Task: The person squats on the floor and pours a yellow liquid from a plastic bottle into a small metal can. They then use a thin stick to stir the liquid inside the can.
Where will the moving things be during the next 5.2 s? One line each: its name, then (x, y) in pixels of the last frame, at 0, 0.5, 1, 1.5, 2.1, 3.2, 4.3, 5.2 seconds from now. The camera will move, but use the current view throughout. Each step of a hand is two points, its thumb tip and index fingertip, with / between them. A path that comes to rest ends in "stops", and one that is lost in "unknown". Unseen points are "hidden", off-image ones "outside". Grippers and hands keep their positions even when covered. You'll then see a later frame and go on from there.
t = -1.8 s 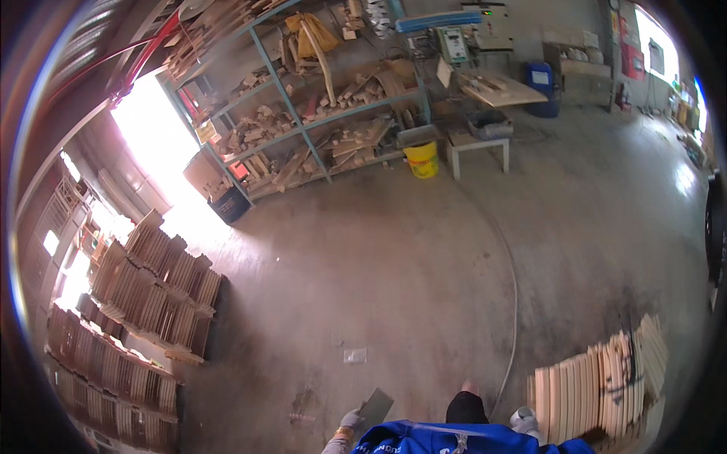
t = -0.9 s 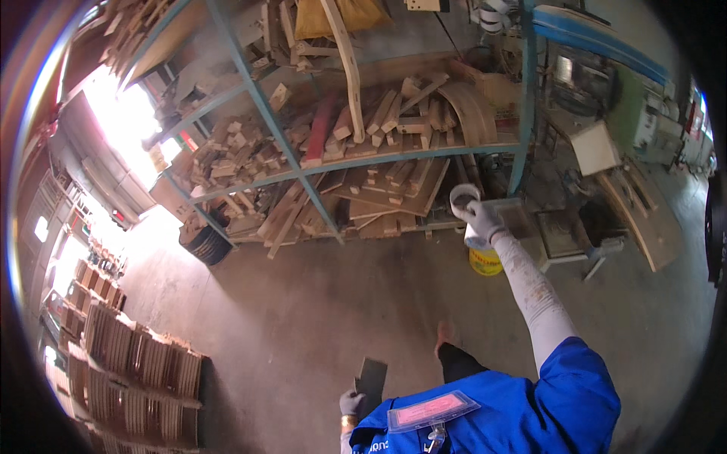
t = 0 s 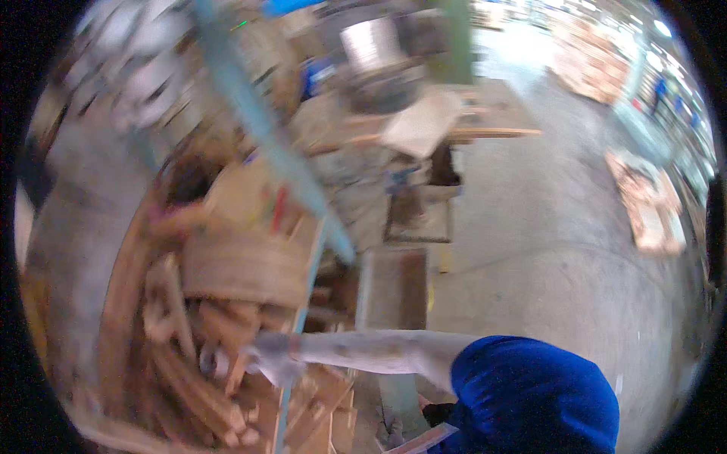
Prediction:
cardboard tape ring: (214, 361) hidden hidden hidden (625, 91) hidden (687, 132) (704, 167)
white and blue tape ring: (486, 305) (630, 178) (627, 90) hidden hidden (670, 123) (698, 148) (706, 169)
green sandpaper sheet: (528, 372) (585, 207) (611, 97) (602, 80) (629, 85) hidden (691, 132) hidden
green sandpaper sheet: hidden (585, 199) (613, 101) (629, 93) (636, 109) (667, 124) (696, 149) (705, 172)
left hand: (395, 403)/(395, 397) (574, 204)/(573, 203) (606, 98)/(607, 100) (597, 82)/(596, 84) (624, 85)/(625, 87) (648, 105)/(647, 106) (689, 132)/(689, 132) (704, 165)/(704, 165)
right hand: (258, 370)/(260, 367) (632, 180)/(627, 176) (625, 94)/(623, 97) (636, 92)/(635, 93) (641, 110)/(641, 112) (670, 125)/(670, 127) (698, 149)/(698, 152) (706, 171)/(706, 172)

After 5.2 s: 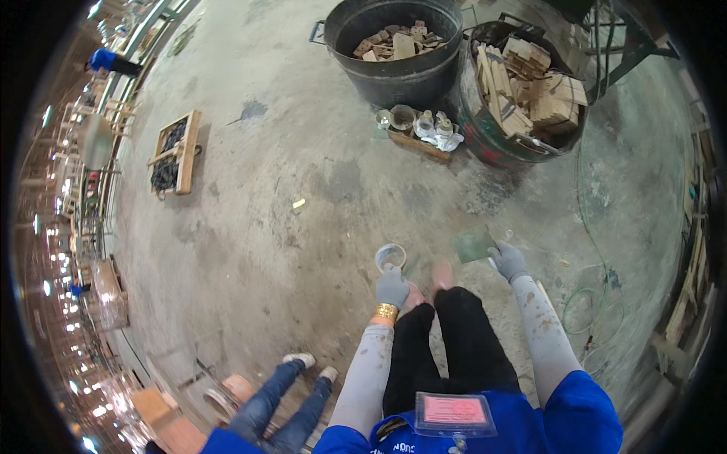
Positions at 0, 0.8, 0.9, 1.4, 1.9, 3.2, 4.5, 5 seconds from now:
cardboard tape ring: (391, 258) (402, 178) (402, 172) (405, 174) (400, 170) (399, 170) (412, 191) (411, 192)
white and blue tape ring: (495, 263) (461, 177) (457, 169) stops
green sandpaper sheet: hidden (410, 177) (410, 173) (408, 185) (403, 189) (403, 189) (408, 199) (408, 193)
green sandpaper sheet: (474, 244) (432, 182) (436, 175) stops
small white glue bottle: hidden hidden hidden (404, 137) (402, 133) (392, 137) (427, 217) (430, 200)
left hand: (405, 275)/(399, 274) (409, 188)/(407, 187) (409, 184)/(407, 183) (403, 195)/(403, 192) (394, 170)/(392, 166) (401, 175)/(401, 156) (408, 203)/(419, 182) (407, 202)/(417, 185)
right hand: (491, 248)/(496, 249) (434, 170)/(438, 163) (415, 156)/(418, 148) (407, 142)/(409, 141) (404, 139)/(402, 135) (392, 136)/(394, 131) (427, 215)/(426, 219) (429, 198)/(431, 200)

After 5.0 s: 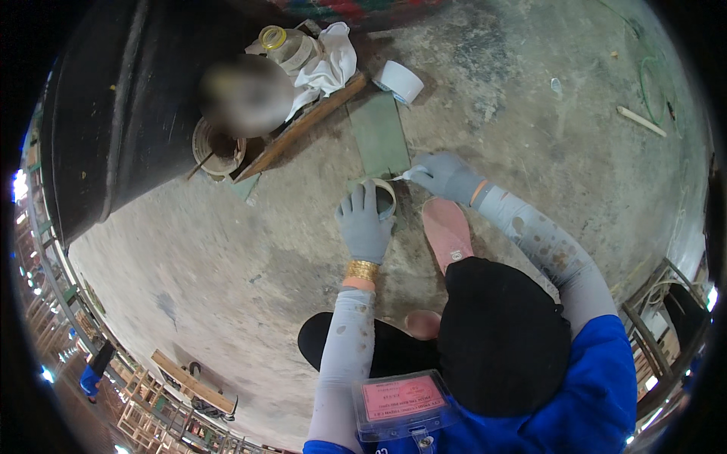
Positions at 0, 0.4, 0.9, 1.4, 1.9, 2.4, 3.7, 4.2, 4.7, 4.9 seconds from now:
cardboard tape ring: (377, 199) (378, 199) (379, 195) (381, 195) (381, 190) (382, 189) (335, 207) (340, 205) stops
green sandpaper sheet: (373, 188) (373, 188) (373, 188) (373, 188) (373, 188) (373, 188) (353, 223) (358, 219) stops
small white glue bottle: (416, 174) (405, 167) (396, 161) (358, 164) (342, 172) (337, 179) (380, 200) (364, 174) (374, 184) (376, 215)
left hand: (391, 217)/(371, 181) (391, 218)/(371, 182) (392, 213)/(374, 181) (401, 198)/(389, 182) (401, 193)/(386, 177) (400, 191)/(387, 175) (344, 226)/(334, 191) (347, 220)/(334, 189) (349, 220)/(338, 189) (344, 213)/(336, 185)
right hand: (413, 176)/(417, 171) (404, 170)/(410, 163) (398, 163)/(403, 157) (358, 162)/(364, 155) (340, 171)/(344, 160) (337, 180)/(337, 169) (379, 203)/(384, 197) (362, 178)/(367, 172) (371, 187)/(380, 177) (375, 218)/(384, 207)

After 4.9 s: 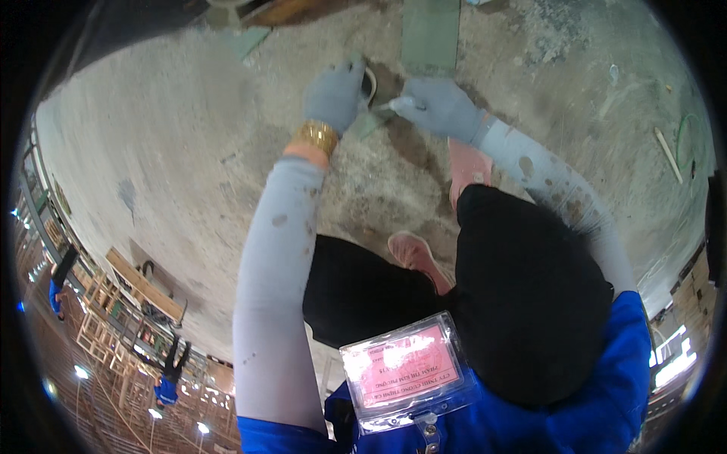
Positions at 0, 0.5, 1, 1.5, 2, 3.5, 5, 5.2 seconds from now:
cardboard tape ring: (360, 86) (362, 90) (360, 96) (360, 102) (360, 106) (356, 102) (358, 103) (351, 100)
white and blue tape ring: hidden hidden hidden hidden hidden hidden (469, 34) (453, 11)
green sandpaper sheet: (367, 113) (367, 113) (381, 110) (383, 94) (381, 102) stops
small white glue bottle: (401, 104) (381, 122) (399, 110) (393, 124) (384, 135) (367, 5) outside outside
left hand: (360, 95)/(360, 62) (363, 80)/(359, 74) (373, 94)/(355, 81) (369, 96)/(346, 90) (378, 97)/(339, 90) (368, 119)/(345, 92) (373, 105)/(351, 71) (436, 85)/(418, 46)
right hand: (400, 106)/(412, 99) (387, 121)/(394, 110) (403, 105)/(414, 95) (396, 120)/(407, 110) (387, 134)/(399, 123) (364, 16)/(370, 4) (480, 20)/(472, 13) (467, 1)/outside

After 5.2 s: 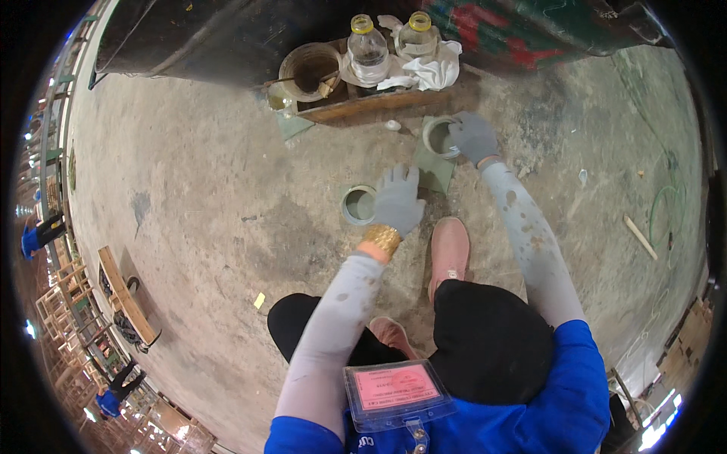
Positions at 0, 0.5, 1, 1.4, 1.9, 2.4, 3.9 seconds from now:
white and blue tape ring: (443, 136) (445, 161) (439, 168) (442, 162) (450, 159) (448, 161) (451, 166)
small white glue bottle: (392, 125) (392, 125) (386, 124) (476, 125) (494, 211) (488, 193) (462, 121)
left hand: (421, 198)/(412, 166) (439, 202)/(413, 180) (446, 195)/(410, 158) (440, 179)/(440, 130) (449, 178)/(454, 138) (443, 176)/(449, 144) (478, 172)/(474, 169)
right hand: (455, 126)/(456, 121) (454, 150)/(453, 135) (387, 133)/(385, 118) (466, 135)/(468, 128) (483, 216)/(483, 208) (476, 194)/(480, 199) (468, 129)/(472, 123)

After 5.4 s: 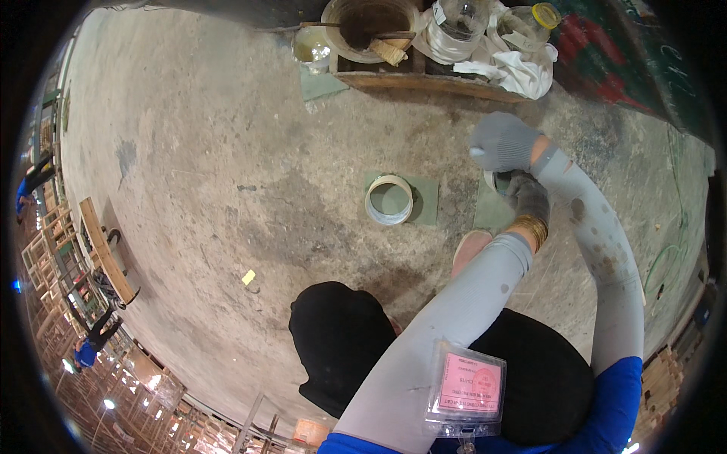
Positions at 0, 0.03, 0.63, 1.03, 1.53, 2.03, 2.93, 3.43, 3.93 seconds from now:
white and blue tape ring: (499, 179) (492, 177) (486, 170) (472, 167) (457, 167) (485, 169) (493, 173) stops
small white glue bottle: (477, 151) (466, 151) (461, 135) (477, 131) (502, 128) (516, 208) (530, 217) (365, 168) (298, 67)
left hand: (523, 202)/(520, 191) (527, 204)/(523, 191) (518, 197)/(512, 183) (501, 199)/(501, 190) (489, 183)/(485, 176) (473, 168)/(480, 154) (482, 218)/(467, 191) (370, 170)/(366, 165) (308, 68)/(302, 61)
right hand: (466, 151)/(470, 147) (467, 154)/(471, 149) (462, 134)/(469, 130) (480, 128)/(486, 125) (506, 135)/(509, 129) (516, 211)/(512, 209) (534, 222)/(524, 212) (403, 217)/(396, 184) (445, 178)/(444, 162)

